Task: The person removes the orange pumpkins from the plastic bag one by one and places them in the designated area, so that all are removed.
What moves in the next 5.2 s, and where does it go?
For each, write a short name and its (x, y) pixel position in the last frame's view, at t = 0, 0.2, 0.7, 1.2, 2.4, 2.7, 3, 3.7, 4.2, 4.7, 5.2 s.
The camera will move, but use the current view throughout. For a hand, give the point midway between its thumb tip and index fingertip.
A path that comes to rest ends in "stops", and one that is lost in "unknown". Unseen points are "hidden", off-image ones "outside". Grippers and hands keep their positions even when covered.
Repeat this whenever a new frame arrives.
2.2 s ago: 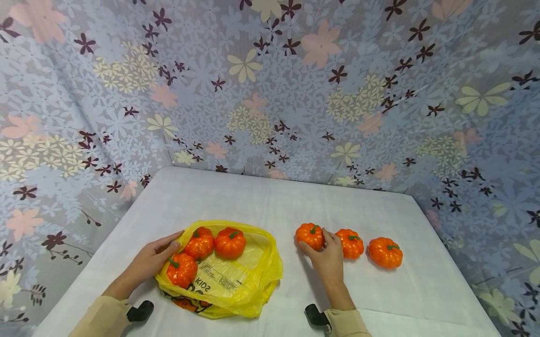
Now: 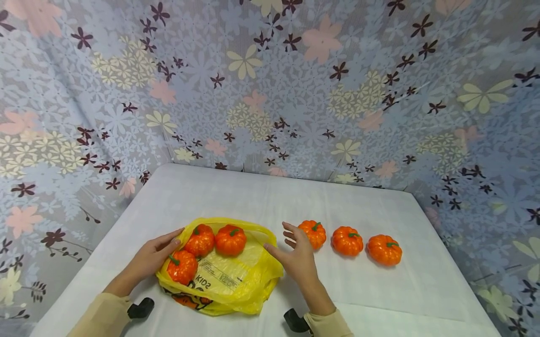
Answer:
small orange pumpkin: (230, 241) (230, 241) (230, 241) (230, 241) (230, 240) (230, 240) (232, 242) (231, 246) (243, 241) (259, 236) (272, 239)
right hand: (280, 233) (273, 236) (262, 242) (253, 243) (242, 242) (242, 242) (243, 243) (243, 245) (257, 242) (272, 236) (285, 239)

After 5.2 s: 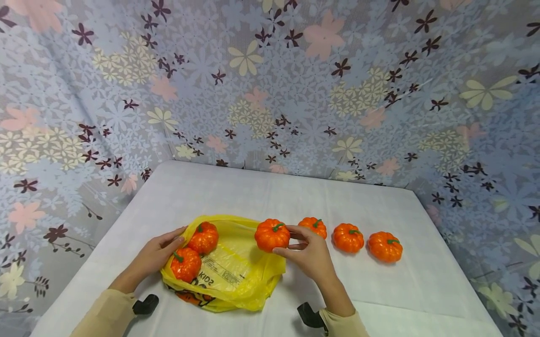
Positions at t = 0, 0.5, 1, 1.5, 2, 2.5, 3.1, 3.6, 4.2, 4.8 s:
small orange pumpkin: (273, 236) (288, 239) (308, 249) (333, 260) (366, 275) (391, 291) stops
right hand: (286, 236) (301, 241) (322, 250) (346, 261) (379, 278) (404, 295) (408, 298) (400, 264) (324, 248) (298, 245)

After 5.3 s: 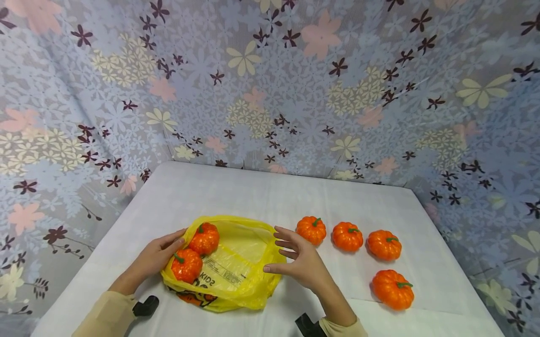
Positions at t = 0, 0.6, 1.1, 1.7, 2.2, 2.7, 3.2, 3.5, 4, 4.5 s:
small orange pumpkin: (186, 265) (186, 265) (186, 265) (186, 265) (186, 265) (186, 266) (187, 267) (189, 267) (192, 263) (196, 254)
right hand: (276, 244) (247, 250) (230, 252) (209, 255) (194, 261) (192, 264) (192, 268) (193, 267) (199, 261) (205, 251)

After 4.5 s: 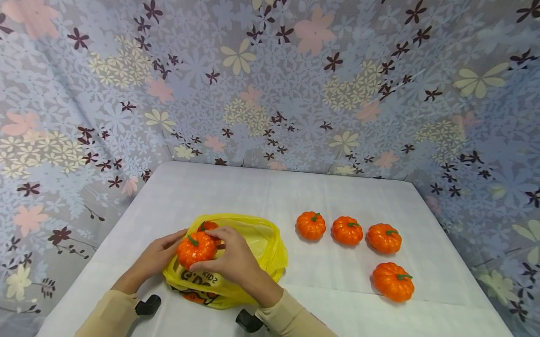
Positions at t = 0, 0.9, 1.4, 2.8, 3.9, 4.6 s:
small orange pumpkin: (197, 251) (232, 236) (258, 232) (316, 240) (348, 262) (348, 264)
right hand: (204, 248) (240, 235) (266, 231) (325, 237) (355, 262) (359, 260)

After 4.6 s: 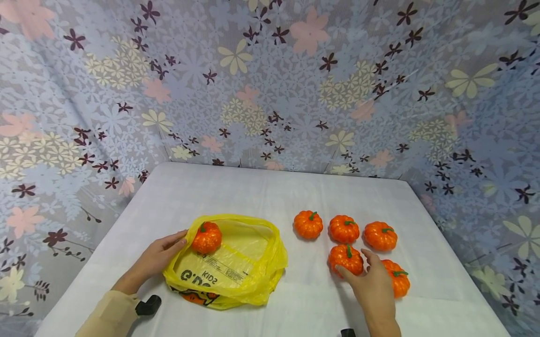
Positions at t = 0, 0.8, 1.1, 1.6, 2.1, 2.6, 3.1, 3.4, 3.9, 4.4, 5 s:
right hand: (356, 258) (341, 241) (322, 240) (297, 240) (276, 239) (268, 237) (255, 237) (243, 238) (233, 239) (224, 244) (217, 243)

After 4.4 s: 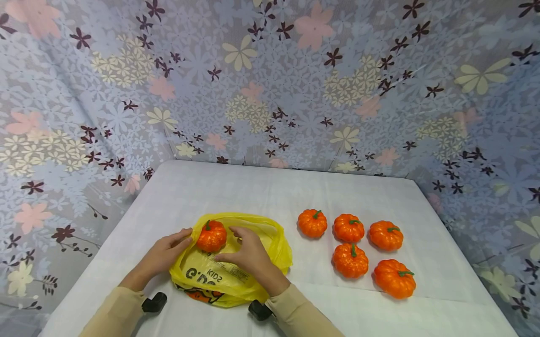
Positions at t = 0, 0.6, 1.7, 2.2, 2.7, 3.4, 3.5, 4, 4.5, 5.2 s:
small orange pumpkin: (212, 237) (212, 237) (213, 240) (211, 243) (213, 243) (216, 239) (217, 238) (226, 229) (249, 225) (281, 228)
right hand: (228, 241) (221, 240) (223, 240) (224, 242) (225, 243) (228, 238) (229, 236) (239, 230) (262, 226) (293, 230)

